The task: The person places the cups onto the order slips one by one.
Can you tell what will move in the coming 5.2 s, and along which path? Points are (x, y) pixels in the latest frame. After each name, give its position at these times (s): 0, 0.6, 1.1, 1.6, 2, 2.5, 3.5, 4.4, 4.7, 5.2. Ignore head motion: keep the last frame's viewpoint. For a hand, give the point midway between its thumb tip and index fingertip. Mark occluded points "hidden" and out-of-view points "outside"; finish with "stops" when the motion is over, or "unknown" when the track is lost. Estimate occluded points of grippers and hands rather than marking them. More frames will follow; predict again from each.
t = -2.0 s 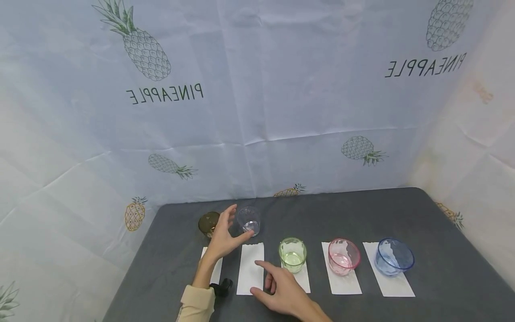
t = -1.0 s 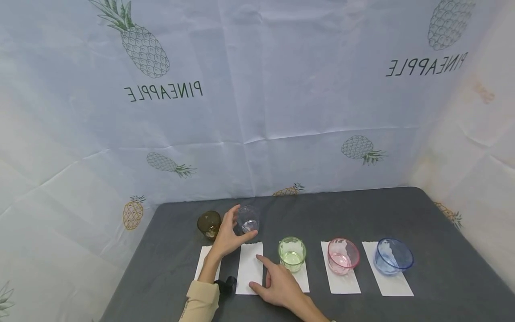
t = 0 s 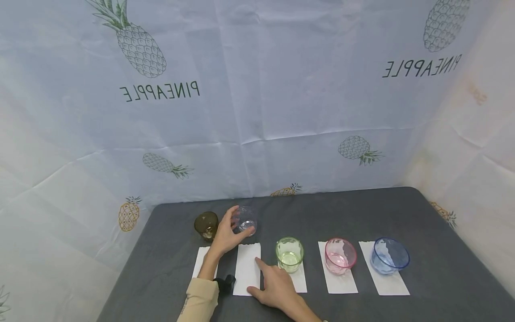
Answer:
clear colorless cup: (245, 221) (245, 221) (245, 222) (244, 225) (244, 228) (241, 234) (243, 244) (243, 255) stops
left hand: (244, 219) (245, 219) (245, 220) (244, 223) (244, 228) (241, 234) (243, 245) (244, 257) (245, 259) (246, 262)

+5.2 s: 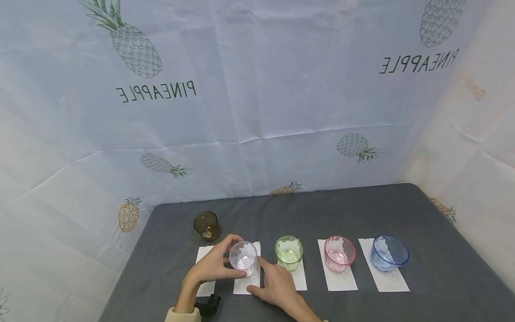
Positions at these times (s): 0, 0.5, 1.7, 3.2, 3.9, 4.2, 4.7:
left hand: (245, 261) (245, 261) (227, 242) (202, 222) stops
right hand: (250, 278) (250, 279) (234, 268) (201, 279) (202, 281) stops

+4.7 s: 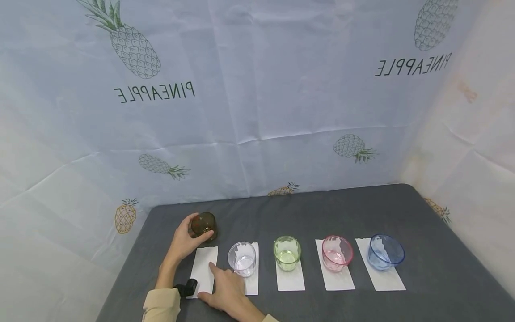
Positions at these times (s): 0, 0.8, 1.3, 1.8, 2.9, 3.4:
dark amber cup: (204, 226) (198, 230) (198, 238) (195, 247) (197, 259) (197, 260)
left hand: (202, 224) (196, 227) (197, 237) (195, 246) (197, 260) (196, 262)

